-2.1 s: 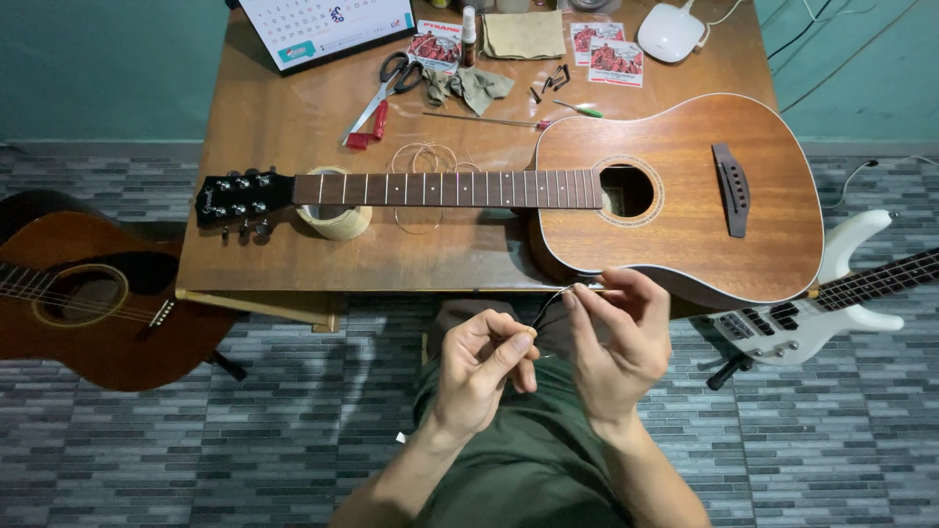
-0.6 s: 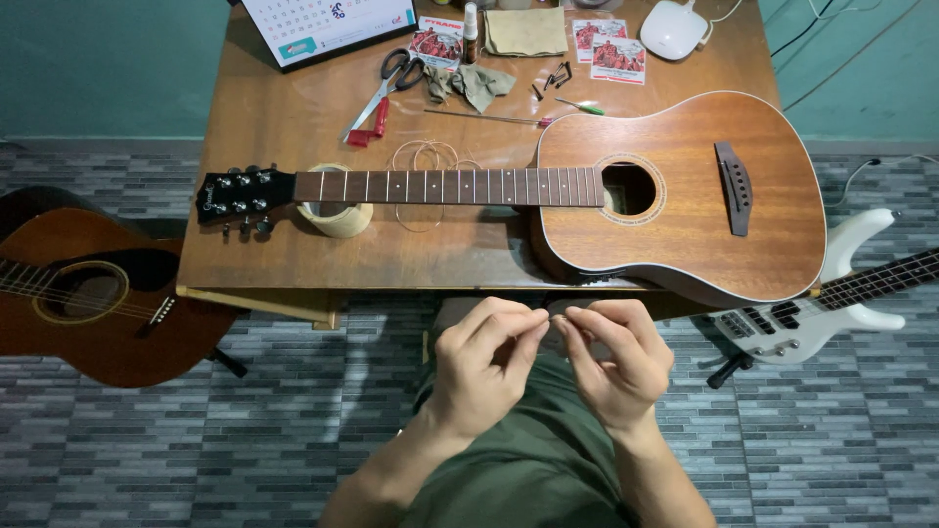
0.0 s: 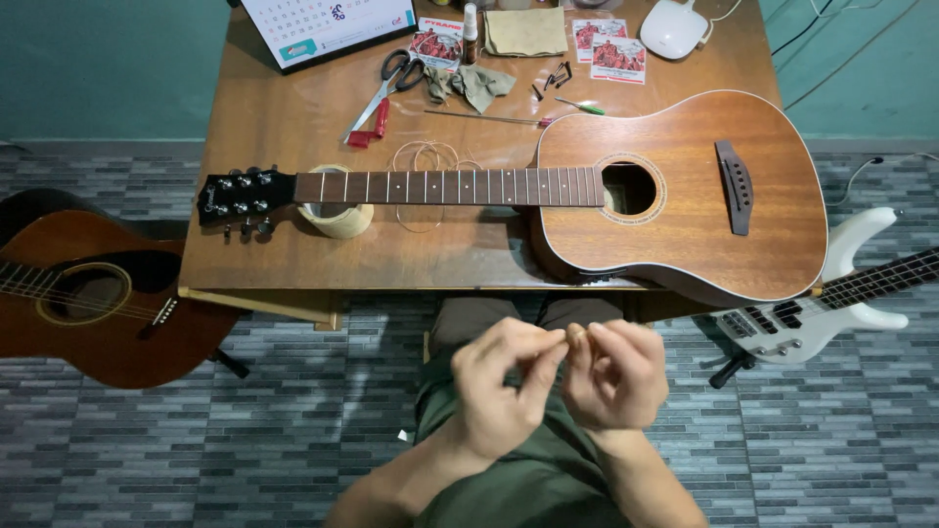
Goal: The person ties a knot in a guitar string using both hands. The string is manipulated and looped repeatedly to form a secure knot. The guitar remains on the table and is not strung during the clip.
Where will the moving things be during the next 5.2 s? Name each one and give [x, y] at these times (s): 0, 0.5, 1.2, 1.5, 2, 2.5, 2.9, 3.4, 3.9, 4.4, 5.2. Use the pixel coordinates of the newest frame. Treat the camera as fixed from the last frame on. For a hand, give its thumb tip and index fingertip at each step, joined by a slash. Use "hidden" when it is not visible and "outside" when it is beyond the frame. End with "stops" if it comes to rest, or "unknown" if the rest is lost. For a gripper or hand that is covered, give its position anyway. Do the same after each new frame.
thin metal guitar string: [568, 337] [544, 324] [507, 289] [490, 294] [444, 292] [484, 302] [479, 296] [405, 310] [388, 315] [347, 353] [422, 333]
left hand: [560, 350]/[559, 345] [531, 323]/[546, 343] [451, 280]/[468, 291] [468, 282]/[482, 292] [401, 253]/[412, 263] [465, 300]/[466, 306] [436, 275]/[427, 313] [291, 278]/[334, 303] [236, 288]/[267, 328] [293, 355]/[293, 406] [370, 315]/[412, 350]
right hand: [576, 332]/[598, 331] [555, 321]/[546, 314] [565, 291]/[545, 286] [508, 312]/[498, 289] [461, 373]/[481, 320] [519, 308]/[500, 301] [519, 309]/[501, 304] [512, 384]/[496, 362] [490, 384]/[484, 379] [647, 383]/[634, 269] [451, 362]/[428, 337]

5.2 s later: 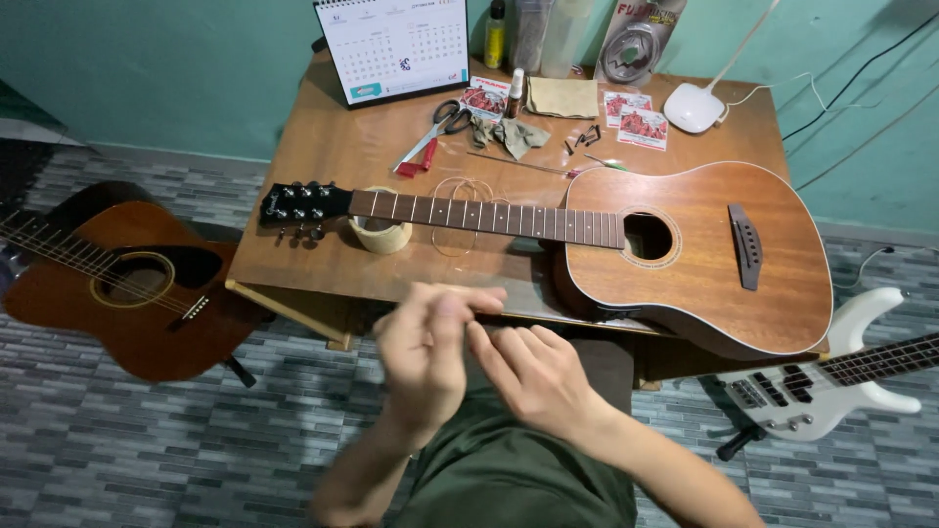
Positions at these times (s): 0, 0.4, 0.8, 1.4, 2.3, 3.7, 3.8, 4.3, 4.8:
thin metal guitar string: [472, 317] [505, 306] [508, 272] [516, 264] [508, 264] [521, 295] [524, 291] [526, 291] [534, 285]
left hand: [440, 288]/[467, 326] [498, 283]/[506, 327] [470, 259]/[476, 291] [473, 260]/[484, 289] [473, 254]/[483, 280] [494, 268]/[491, 293] [499, 262]/[495, 287] [509, 259]/[501, 285] [511, 260]/[501, 287]
right hand: [492, 350]/[472, 328] [517, 306]/[510, 288] [542, 282]/[519, 286] [565, 267]/[553, 263] [556, 277]/[530, 272] [557, 265]/[538, 255] [565, 262]/[555, 244] [556, 256]/[549, 259] [598, 240]/[590, 243]

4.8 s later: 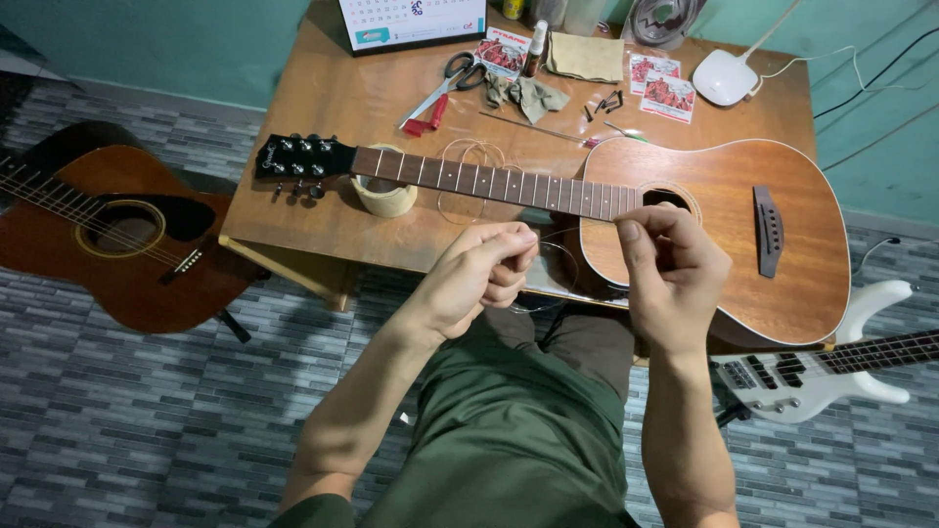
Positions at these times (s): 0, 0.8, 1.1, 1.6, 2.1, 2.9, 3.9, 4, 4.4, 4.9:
thin metal guitar string: [555, 264] [551, 233] [546, 243] [536, 234] [533, 253] [537, 287] [572, 309] [580, 309] [585, 301] [579, 297]
left hand: [532, 235]/[519, 264] [508, 207]/[492, 235] [500, 208]/[534, 222] [515, 294]/[541, 243] [517, 256]/[539, 243] [481, 274]/[492, 276] [563, 278]/[581, 283] [553, 274]/[582, 283] [548, 282]/[569, 288] [546, 274]/[563, 290]
right hand: [629, 219]/[620, 222] [538, 282]/[537, 293] [545, 272]/[544, 284] [562, 265]/[555, 278] [558, 269]/[544, 277] [715, 449]/[644, 320] [604, 276]/[592, 278] [613, 275]/[601, 276] [622, 271]/[610, 274] [609, 273]/[599, 273]

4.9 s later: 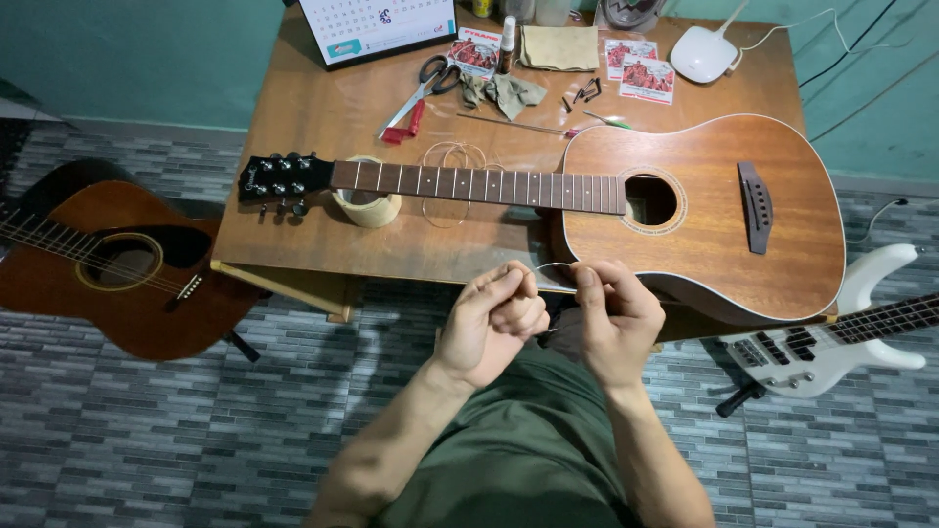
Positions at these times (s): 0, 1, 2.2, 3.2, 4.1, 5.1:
thin metal guitar string: [555, 293] [528, 297] [532, 289] [507, 251] [511, 257] [537, 306]
left hand: [519, 273]/[536, 288] [508, 260]/[519, 272] [497, 254]/[480, 284] [441, 230]/[453, 247] [465, 241]/[477, 261] [517, 287]/[536, 284]
right hand: [583, 267]/[573, 267] [528, 305]/[520, 307] [562, 273]/[555, 292] [577, 278]/[566, 257] [533, 293]/[532, 256] [560, 284]/[544, 288]

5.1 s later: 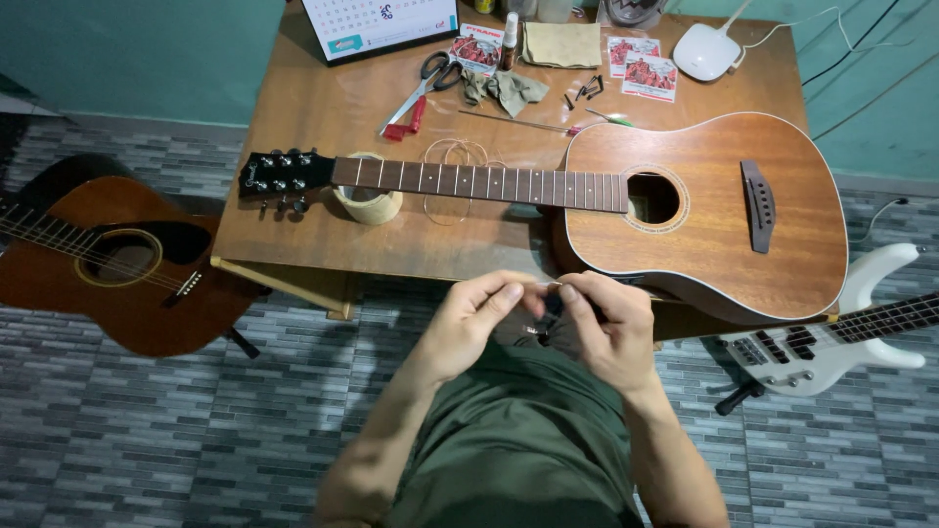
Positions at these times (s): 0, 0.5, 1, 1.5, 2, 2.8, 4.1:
thin metal guitar string: [540, 305] [547, 294] [535, 293] [547, 293] [536, 279] [527, 279] [540, 285]
left hand: [519, 285]/[539, 283] [537, 284]/[548, 287] [491, 261]/[500, 260] [521, 277]/[527, 281] [508, 257]/[513, 254] [493, 247]/[497, 242] [516, 261]/[517, 257]
right hand: [564, 284]/[547, 287] [566, 293]/[550, 287] [639, 316]/[610, 305] [604, 276]/[585, 275] [552, 303]/[542, 316] [580, 289]/[550, 280] [554, 317]/[544, 327]

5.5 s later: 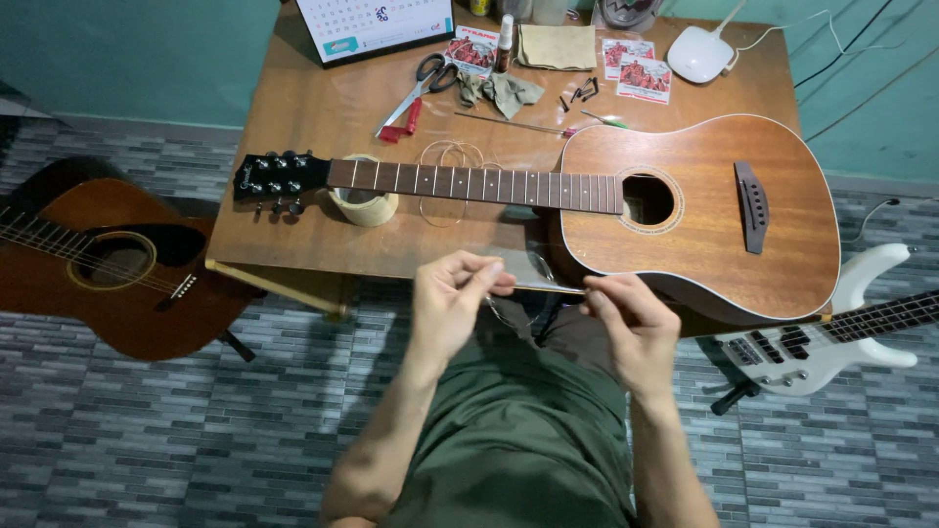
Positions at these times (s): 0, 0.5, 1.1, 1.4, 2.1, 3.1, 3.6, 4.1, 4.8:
thin metal guitar string: [534, 293] [541, 274] [542, 289] [540, 296] [533, 307] [524, 314] [537, 310] [533, 310] [521, 311]
left hand: [499, 263]/[504, 262] [510, 259]/[515, 258] [515, 271]/[516, 266] [528, 276]/[530, 274] [495, 265]/[500, 260] [506, 299]/[507, 293] [519, 301]/[520, 294] [502, 293]/[507, 287] [495, 301]/[499, 293]
right hand: [591, 293]/[586, 279] [545, 305]/[537, 303] [541, 314]/[532, 319] [531, 320]/[521, 314] [593, 305]/[582, 285] [540, 299]/[528, 297] [551, 286]/[541, 269] [627, 254]/[565, 263] [555, 283]/[533, 276]

